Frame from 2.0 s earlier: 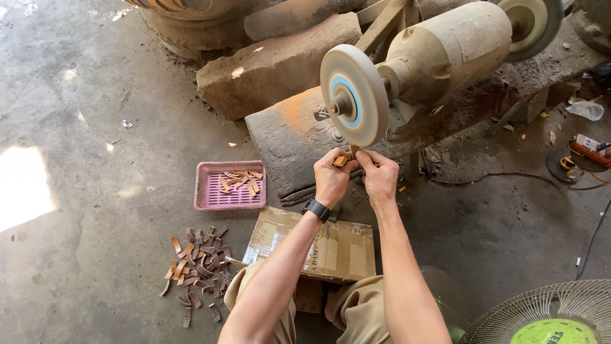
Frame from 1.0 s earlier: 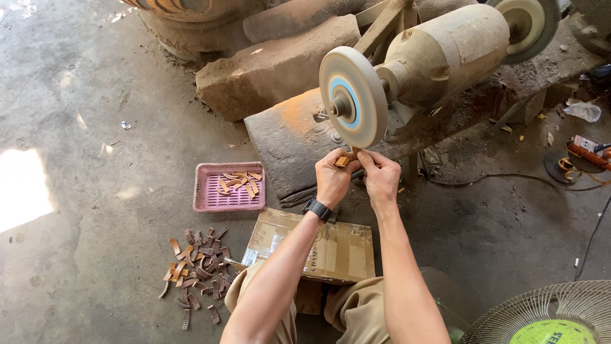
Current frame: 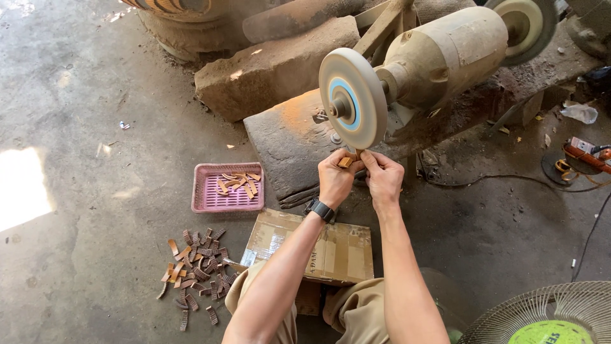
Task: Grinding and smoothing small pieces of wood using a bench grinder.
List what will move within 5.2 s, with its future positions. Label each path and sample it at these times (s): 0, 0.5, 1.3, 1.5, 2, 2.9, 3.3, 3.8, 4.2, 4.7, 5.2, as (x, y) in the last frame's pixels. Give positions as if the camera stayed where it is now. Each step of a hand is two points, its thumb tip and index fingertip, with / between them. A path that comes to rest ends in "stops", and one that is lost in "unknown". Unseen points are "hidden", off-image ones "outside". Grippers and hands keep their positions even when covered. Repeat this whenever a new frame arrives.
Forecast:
small curved wood strip: (345, 162) (343, 162) (342, 162) (343, 162) (345, 162) (333, 162) (331, 158) (332, 160) (329, 159) stops
left hand: (363, 161)/(355, 161) (361, 162)/(353, 162) (360, 161)/(353, 161) (362, 161)/(354, 161) (364, 160)/(356, 160) (351, 165)/(345, 162) (352, 154)/(353, 158) (346, 159)/(344, 160) (351, 160)/(348, 161) stops

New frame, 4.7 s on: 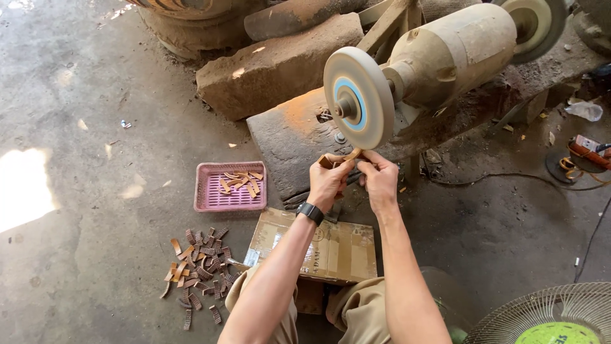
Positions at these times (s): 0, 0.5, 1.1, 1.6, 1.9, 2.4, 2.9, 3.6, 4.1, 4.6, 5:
left hand: (352, 160)/(346, 163) (351, 162)/(347, 163) (351, 167)/(347, 169) (350, 170)/(345, 170) (360, 178)/(350, 153) (352, 155)/(353, 160) (346, 157)/(345, 161) (358, 158)/(355, 163) (358, 161)/(355, 164) (362, 160)/(358, 164) (356, 166)/(351, 170)
right hand: (359, 162)/(356, 149) (357, 163)/(357, 145) (360, 166)/(357, 154) (358, 163)/(355, 157) (364, 164)/(359, 161) (367, 163)/(367, 154) (362, 154)/(358, 150) (369, 156)/(364, 148) (369, 158)/(366, 149) (373, 159)/(371, 146) (366, 164)/(364, 152)

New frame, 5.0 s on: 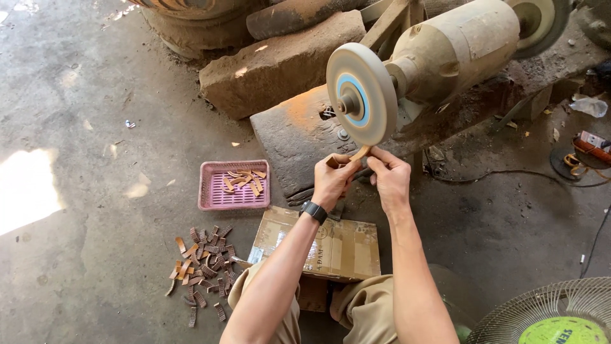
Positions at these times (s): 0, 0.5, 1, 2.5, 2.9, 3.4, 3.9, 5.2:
small curved wood strip: (360, 154) (380, 158) (399, 165) (382, 161) stops
small curved wood strip: (332, 161) (335, 165) (371, 167) (358, 149) (358, 148) (358, 149) (358, 150) (362, 151)
left hand: (358, 161)/(353, 164) (360, 173)/(357, 171) (358, 180)/(362, 182) (361, 158)/(356, 159) (360, 159)/(355, 159) (361, 159)/(356, 159) (361, 159)/(355, 160) (365, 158)/(360, 158)
right hand: (368, 158)/(366, 147) (383, 158)/(377, 155) (380, 159)/(378, 156) (364, 152)/(361, 149) (363, 152)/(361, 149) (364, 152)/(362, 148) (364, 152)/(362, 149) (369, 151)/(366, 149)

